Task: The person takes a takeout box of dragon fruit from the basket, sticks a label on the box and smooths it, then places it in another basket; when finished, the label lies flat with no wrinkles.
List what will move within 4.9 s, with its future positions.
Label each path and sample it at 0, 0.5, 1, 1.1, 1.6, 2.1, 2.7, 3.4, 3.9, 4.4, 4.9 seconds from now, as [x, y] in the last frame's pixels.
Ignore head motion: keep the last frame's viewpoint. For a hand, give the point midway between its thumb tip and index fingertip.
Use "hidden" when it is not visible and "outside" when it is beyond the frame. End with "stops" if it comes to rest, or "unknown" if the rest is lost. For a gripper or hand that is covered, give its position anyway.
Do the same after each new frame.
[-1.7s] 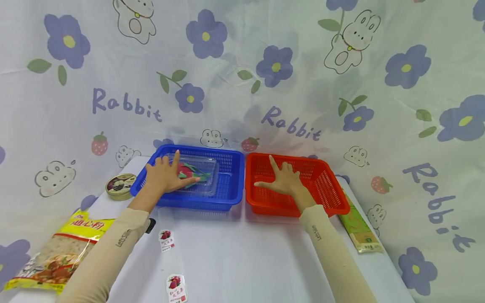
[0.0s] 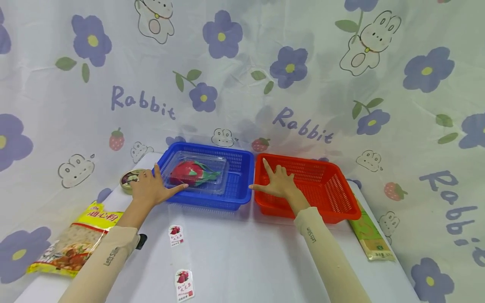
left hand: [162, 177] [155, 178] [151, 182] stops
right hand: [254, 173] [250, 172] [246, 173] [244, 173] [237, 174] [227, 174] [217, 177] [215, 175] [214, 179] stops

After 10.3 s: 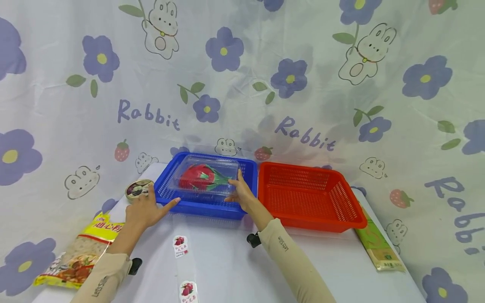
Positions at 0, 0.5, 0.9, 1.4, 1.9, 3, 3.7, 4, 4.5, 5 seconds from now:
clear plastic takeout box of dragon fruit: [205, 176] [205, 175] [206, 175] [209, 175] [211, 176] [214, 178] [216, 181] [216, 182] [220, 187] [221, 190]
left hand: [155, 195] [165, 182] [175, 181] [178, 180] [181, 179] [184, 179] [185, 182] [185, 183] [189, 188] [189, 190]
right hand: [230, 175] [231, 174] [231, 175] [235, 174] [238, 175] [241, 176] [244, 180] [245, 181] [249, 185] [252, 189]

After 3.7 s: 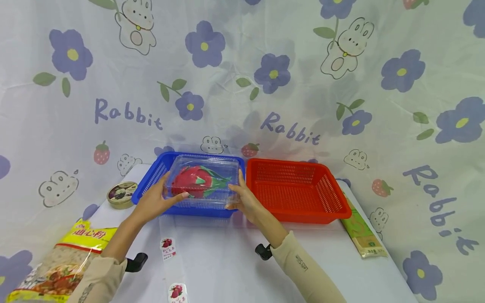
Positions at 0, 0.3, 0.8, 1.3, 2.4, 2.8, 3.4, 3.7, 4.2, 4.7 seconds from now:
clear plastic takeout box of dragon fruit: [202, 181] [202, 182] [206, 187] [207, 190] [213, 199] [216, 202] [221, 209] [222, 212] [225, 216] [227, 224]
left hand: [169, 183] [170, 184] [173, 189] [174, 192] [178, 203] [182, 206] [186, 214] [187, 216] [190, 222] [192, 231]
right hand: [230, 178] [231, 179] [236, 183] [239, 187] [246, 198] [250, 201] [256, 209] [256, 212] [260, 217] [264, 224]

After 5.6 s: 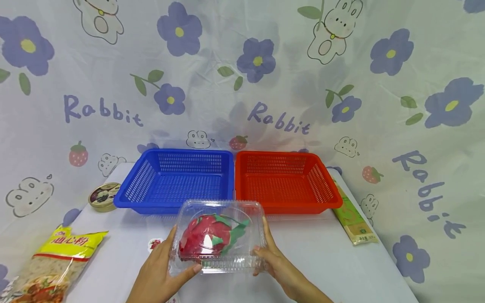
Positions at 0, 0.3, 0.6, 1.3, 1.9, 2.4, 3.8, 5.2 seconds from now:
left hand: [181, 247] [182, 251] [182, 254] [184, 254] [187, 254] stops

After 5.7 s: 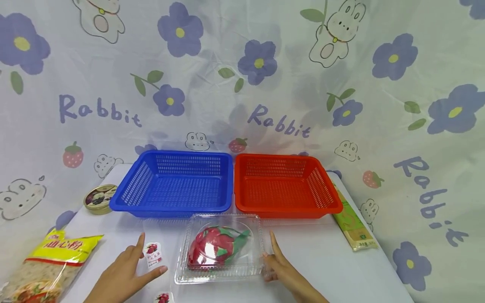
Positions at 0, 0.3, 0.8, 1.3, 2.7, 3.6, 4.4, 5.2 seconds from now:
backing strip with dragon fruit labels: [154, 254] [154, 254] [154, 254] [154, 254] [152, 258] [158, 252] [166, 244] [205, 244]
left hand: [146, 255] [139, 253] [139, 255] [141, 256] [146, 264] [153, 257] [157, 249] [198, 248]
right hand: [263, 246] [267, 245] [272, 248] [273, 246] [272, 252] [279, 246] [277, 232] [261, 232]

